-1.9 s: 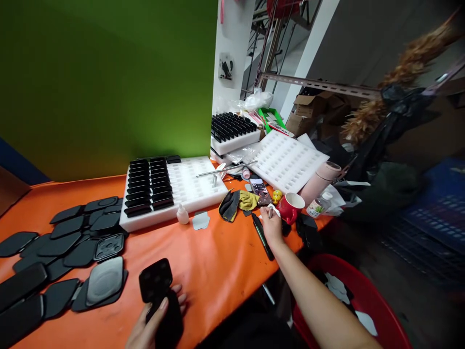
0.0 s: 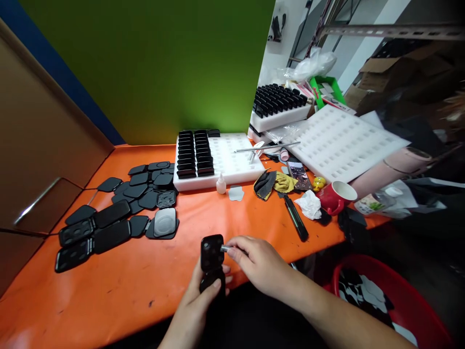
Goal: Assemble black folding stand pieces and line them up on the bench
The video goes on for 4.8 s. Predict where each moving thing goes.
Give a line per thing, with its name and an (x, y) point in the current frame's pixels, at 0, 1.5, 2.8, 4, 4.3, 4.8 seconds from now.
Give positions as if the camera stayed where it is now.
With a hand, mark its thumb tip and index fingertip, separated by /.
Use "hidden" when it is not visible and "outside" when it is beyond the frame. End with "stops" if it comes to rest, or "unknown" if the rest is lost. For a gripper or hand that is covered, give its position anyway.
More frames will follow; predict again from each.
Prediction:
black folding stand: (212, 267) (219, 262) (220, 270) (214, 285) (216, 287) (212, 284)
slim metal tool: (226, 249) hidden hidden (239, 295) (242, 298) (240, 300)
left hand: (221, 277)/(219, 255) (223, 280)/(217, 248) (225, 283)/(219, 255) (209, 296)/(221, 273) (211, 295)/(222, 275) (211, 292)/(219, 274)
right hand: (231, 253)/(224, 254) (227, 259)/(226, 263) (221, 256)/(220, 275) (224, 269)/(223, 285) (227, 265)/(226, 284) (225, 273)/(223, 284)

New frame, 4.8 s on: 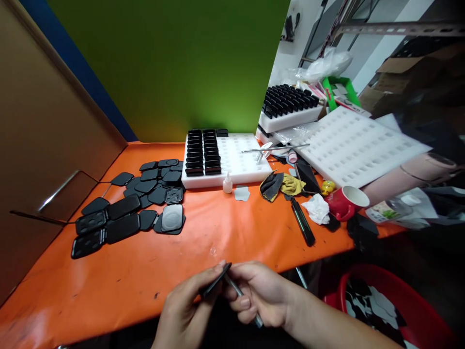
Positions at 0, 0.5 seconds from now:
black folding stand: (216, 281) (202, 246)
slim metal tool: (243, 300) (249, 256)
left hand: (215, 289)/(224, 272) (202, 228)/(197, 218)
right hand: (229, 271)/(226, 282) (247, 230)/(240, 243)

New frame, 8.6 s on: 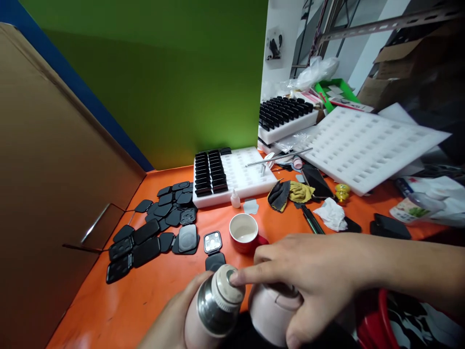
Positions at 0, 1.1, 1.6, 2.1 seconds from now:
pink thermos bottle: (211, 312) hidden hidden (222, 228)
pink thermos cap: (275, 310) hidden hidden (299, 254)

